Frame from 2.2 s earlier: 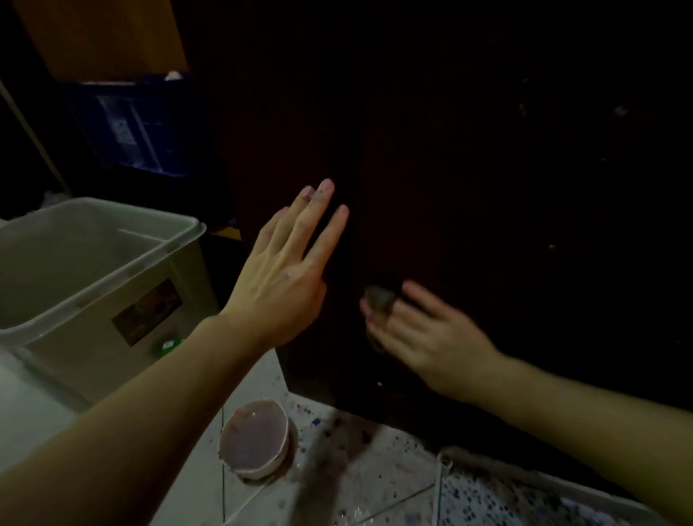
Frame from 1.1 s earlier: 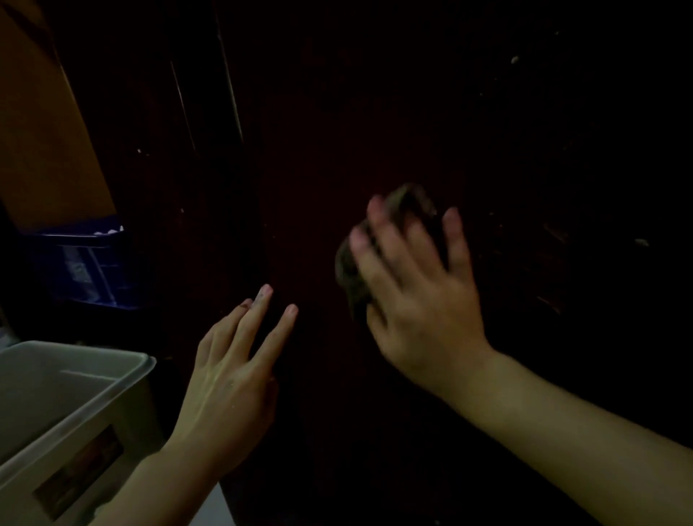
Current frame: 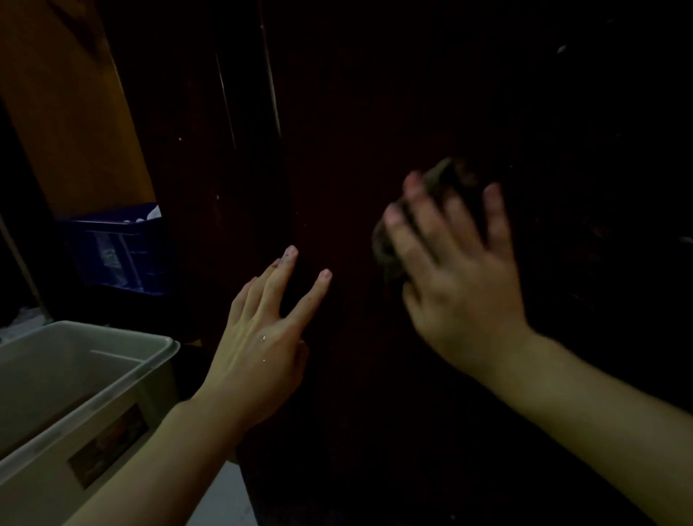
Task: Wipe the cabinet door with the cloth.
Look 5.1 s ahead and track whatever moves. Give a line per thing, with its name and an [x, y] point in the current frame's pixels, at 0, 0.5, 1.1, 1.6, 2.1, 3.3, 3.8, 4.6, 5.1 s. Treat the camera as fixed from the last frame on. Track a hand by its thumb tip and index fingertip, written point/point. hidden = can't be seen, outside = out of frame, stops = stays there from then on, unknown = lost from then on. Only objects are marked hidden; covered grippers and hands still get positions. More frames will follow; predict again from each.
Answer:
dark grey-green cloth: [424, 214] [480, 129] [563, 58] [611, 83] [598, 194] [642, 235] [636, 236] [615, 192] outside
left hand: [294, 347]/[321, 270] [339, 219]/[376, 151] outside outside [587, 3]/outside [670, 133]/outside [676, 136]/outside outside outside
right hand: [406, 266]/[402, 201] [440, 185]/[462, 103] [459, 84]/[536, 19] [532, 86]/[617, 49] [557, 183]/[657, 166] [582, 213]/[654, 200] [577, 201]/[656, 203] [557, 187]/[642, 162] outside

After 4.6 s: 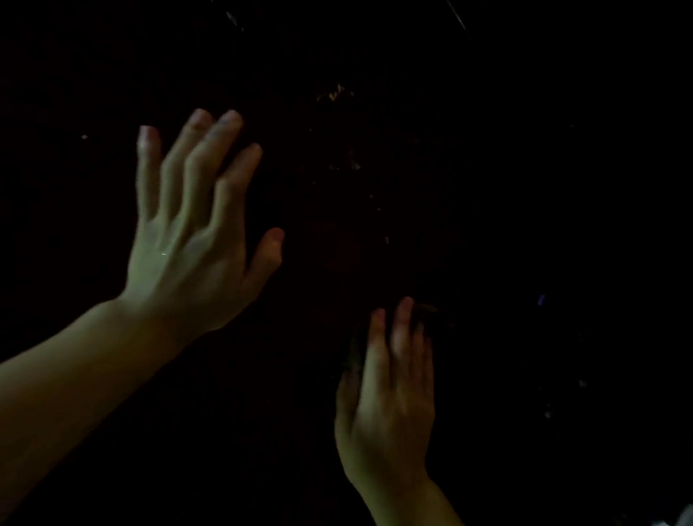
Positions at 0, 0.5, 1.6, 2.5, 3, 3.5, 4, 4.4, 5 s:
dark grey-green cloth: [388, 339] [271, 203] [158, 12] [447, 165] [430, 95] outside outside [484, 49] [506, 61]
left hand: [279, 222]/[244, 142] [216, 186]/[193, 128] [142, 63]/outside [218, 67]/outside [283, 54]/outside outside outside outside outside
right hand: [357, 362]/[383, 311] [227, 263]/[237, 200] [121, 86]/outside [427, 167]/[466, 124] [407, 104]/[438, 54] [370, 27]/outside outside [462, 79]/[470, 24] [495, 69]/[528, 22]

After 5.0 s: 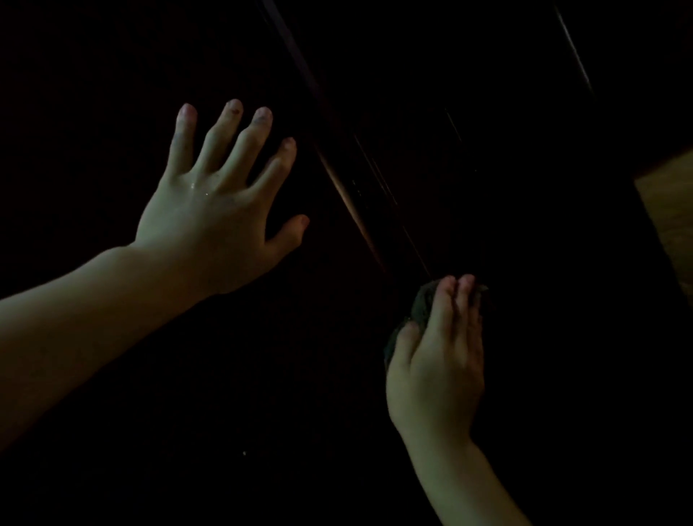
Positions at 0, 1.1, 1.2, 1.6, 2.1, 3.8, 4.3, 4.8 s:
dark grey-green cloth: [428, 312] [439, 371] [432, 361] [440, 372] [396, 364] [386, 346] [395, 422] [404, 499]
left hand: [310, 219]/[283, 136] [334, 247]/[317, 165] [335, 259]/[320, 174] [326, 309]/[316, 225] [231, 328]/[239, 262] [299, 382]/[303, 302] [294, 394]/[304, 324] [291, 400]/[303, 330]
right hand: [415, 321]/[450, 280] [414, 384]/[447, 346] [402, 367]/[439, 325] [424, 381]/[463, 343] [375, 371]/[420, 330] [357, 373]/[387, 315] unknown

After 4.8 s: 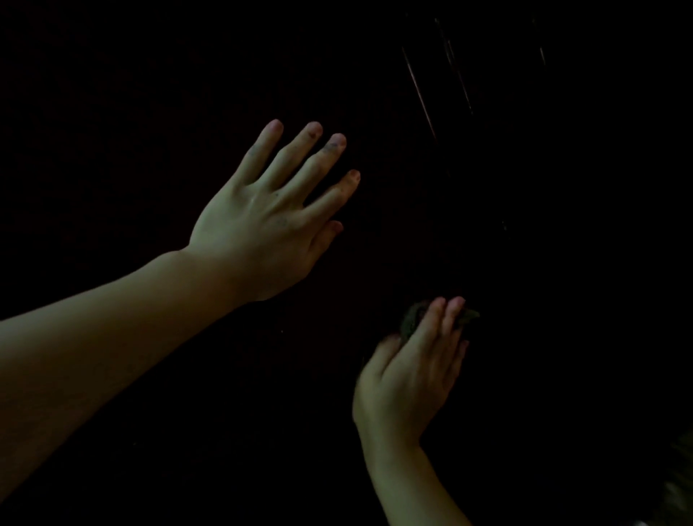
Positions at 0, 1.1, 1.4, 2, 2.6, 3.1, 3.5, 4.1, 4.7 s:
dark grey-green cloth: [424, 323] [485, 357] [447, 304] [271, 318] [420, 356] [469, 376] [499, 417] [409, 403] [439, 412]
left hand: [338, 219]/[349, 162] [366, 251]/[372, 184] [400, 267]/[413, 208] [374, 242]/[380, 198] [382, 333]/[397, 257] [389, 354]/[412, 282] [393, 356]/[414, 285] [397, 360]/[401, 298] [405, 407]/[426, 346]
right hand: [396, 336]/[439, 302] [479, 357]/[525, 339] [414, 323]/[449, 277] [263, 310]/[319, 254] [389, 376]/[432, 330] [448, 384]/[489, 359] [496, 417]/[533, 421] [383, 412]/[422, 378] [408, 415]/[454, 385]

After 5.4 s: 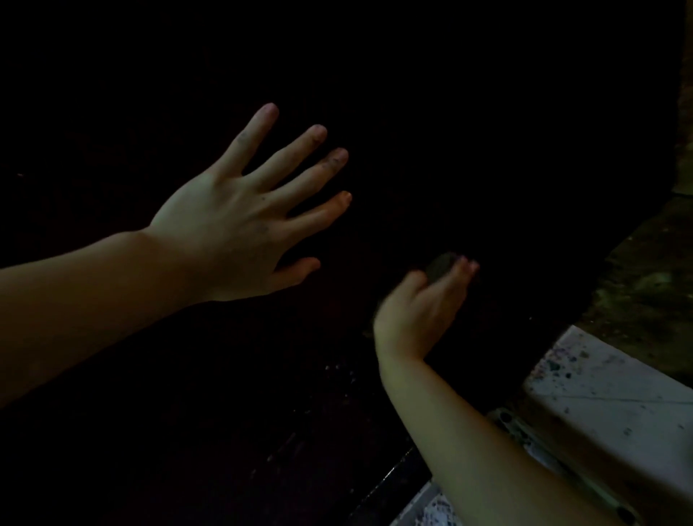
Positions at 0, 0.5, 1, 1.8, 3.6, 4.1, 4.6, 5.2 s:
dark grey-green cloth: [436, 273] [445, 286] [430, 209] [341, 353] hidden hidden [271, 441] [397, 312]
left hand: [318, 258]/[347, 184] [341, 284]/[369, 205] [370, 305]/[382, 208] [302, 350]/[347, 260] unknown
right hand: [423, 271]/[465, 256] [431, 286]/[469, 268] [408, 221]/[445, 189] [351, 330]/[395, 296] unknown

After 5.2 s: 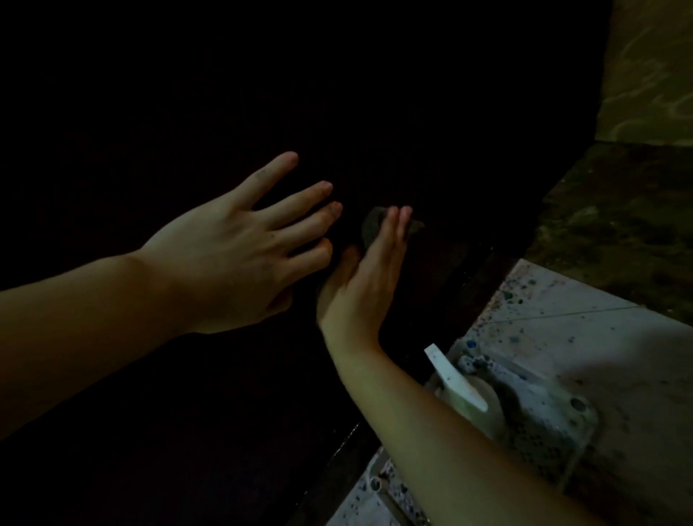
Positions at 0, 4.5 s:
left hand: [288, 295]/[320, 234] [303, 356]/[312, 298]

